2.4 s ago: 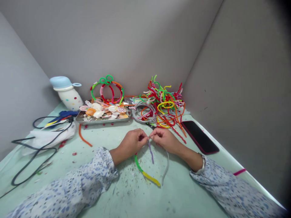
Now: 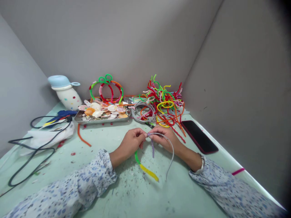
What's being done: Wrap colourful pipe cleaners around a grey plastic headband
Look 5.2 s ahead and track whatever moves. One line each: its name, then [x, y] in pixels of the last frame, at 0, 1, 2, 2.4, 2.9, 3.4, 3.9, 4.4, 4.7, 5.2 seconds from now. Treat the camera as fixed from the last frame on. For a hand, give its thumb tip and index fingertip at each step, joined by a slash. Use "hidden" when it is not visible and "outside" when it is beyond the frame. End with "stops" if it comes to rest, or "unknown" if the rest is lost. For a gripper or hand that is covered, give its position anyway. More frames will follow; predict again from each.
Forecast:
partly wrapped grey headband: [169, 140] [162, 148] [166, 149] [165, 150] [163, 151] [164, 154] stops
light purple pipe cleaner: [152, 146] [150, 141] [150, 130] [150, 128] [151, 130] [149, 130] [151, 134] [151, 135] [151, 134] [149, 137]
left hand: [148, 134]/[146, 140] [150, 141]/[148, 144] [148, 136]/[147, 140] [148, 136]/[147, 140] [147, 137]/[146, 141] [145, 139]/[144, 142] [146, 139]/[145, 143] [146, 139]/[144, 142] [147, 140]/[148, 141] [147, 142]/[148, 144]
right hand: [150, 136]/[148, 135] [156, 141]/[150, 140] [152, 137]/[152, 138] [152, 139]/[151, 138] [152, 140]/[152, 139] [152, 141]/[150, 140] stops

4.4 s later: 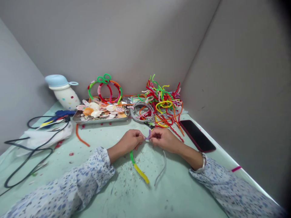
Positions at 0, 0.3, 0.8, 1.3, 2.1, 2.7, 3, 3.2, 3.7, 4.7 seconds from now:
light purple pipe cleaner: [149, 134] [149, 133] [147, 135] [146, 134] [146, 139] [148, 144] [149, 147] [150, 149] [150, 149] [149, 146]

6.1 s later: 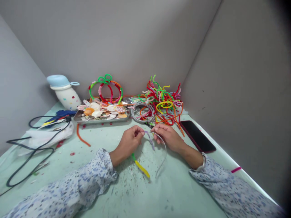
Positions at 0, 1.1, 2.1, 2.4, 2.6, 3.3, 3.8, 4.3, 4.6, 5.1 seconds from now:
partly wrapped grey headband: [164, 142] [168, 140] [166, 141] [166, 146] [165, 147] [165, 148] [166, 151] [165, 152] stops
light purple pipe cleaner: [151, 140] [149, 135] [149, 132] [150, 133] [150, 132] [152, 129] [151, 132] [150, 132] [150, 132] [150, 135]
left hand: [145, 133]/[144, 135] [147, 136]/[146, 139] [147, 135]/[145, 137] [148, 135]/[146, 137] [148, 136]/[147, 138] [147, 136]/[146, 139] [147, 137]/[146, 139] [146, 139]/[145, 141] stops
right hand: [154, 130]/[151, 132] [152, 136]/[149, 135] [154, 129]/[154, 136] [152, 132]/[152, 139] [152, 134]/[152, 139] [151, 135]/[152, 138] [151, 138]/[151, 139] [153, 139]/[150, 140] [152, 139]/[149, 139] [154, 140]/[150, 141]

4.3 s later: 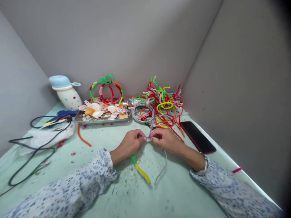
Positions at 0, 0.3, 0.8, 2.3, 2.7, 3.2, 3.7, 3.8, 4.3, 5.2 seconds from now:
partly wrapped grey headband: [165, 153] [165, 153] [166, 154] [163, 155] [163, 155] [166, 149] [167, 140] [167, 141] stops
light purple pipe cleaner: [151, 132] [150, 133] [151, 135] [155, 148] [154, 153] [153, 148] [152, 140] [152, 142] [149, 136] [149, 138]
right hand: [153, 140]/[150, 141] [152, 140]/[150, 140] [154, 141]/[150, 142] [151, 144]/[153, 147] [151, 144]/[152, 147] [152, 136]/[152, 142] [150, 136]/[147, 135] [150, 136]/[148, 135] [151, 136]/[149, 137] [152, 139]/[149, 138]

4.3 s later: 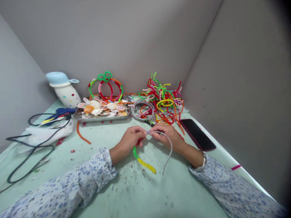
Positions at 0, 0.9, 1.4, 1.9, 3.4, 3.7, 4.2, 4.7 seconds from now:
partly wrapped grey headband: [168, 138] [168, 140] [167, 143] [166, 140] [164, 145] [164, 147] [164, 148] [162, 149]
right hand: [151, 133]/[149, 134] [152, 136]/[148, 135] [153, 137]/[150, 137] [154, 127]/[154, 131] [151, 134]/[150, 134] [151, 134]/[150, 135] stops

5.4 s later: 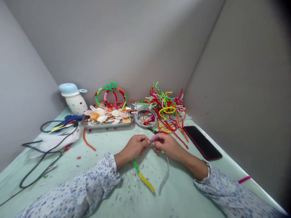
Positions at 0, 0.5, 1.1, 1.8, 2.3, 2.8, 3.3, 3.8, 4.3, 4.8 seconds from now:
partly wrapped grey headband: [167, 157] [167, 156] [165, 155] [165, 156] [166, 157] [169, 164] [170, 162] [172, 154] [171, 141] [170, 143]
light purple pipe cleaner: [154, 138] [154, 143] [152, 149] [157, 151] [156, 153] [154, 153] [155, 153] [156, 148] [152, 139] [152, 140]
left hand: [149, 142]/[149, 146] [150, 143]/[150, 147] [150, 143]/[150, 147] [153, 144]/[151, 144] [153, 144]/[152, 145] [152, 145]/[151, 144] [152, 145]/[152, 145] [152, 143]/[151, 143] [151, 137]/[150, 138] [151, 139]/[148, 142]
right hand: [153, 144]/[151, 143] [154, 144]/[151, 144] [154, 144]/[151, 145] [154, 142]/[157, 147] [153, 145]/[157, 149] [153, 146]/[154, 148] [156, 146]/[155, 149] [157, 138]/[158, 145] [158, 136]/[156, 136] [157, 136]/[155, 137]

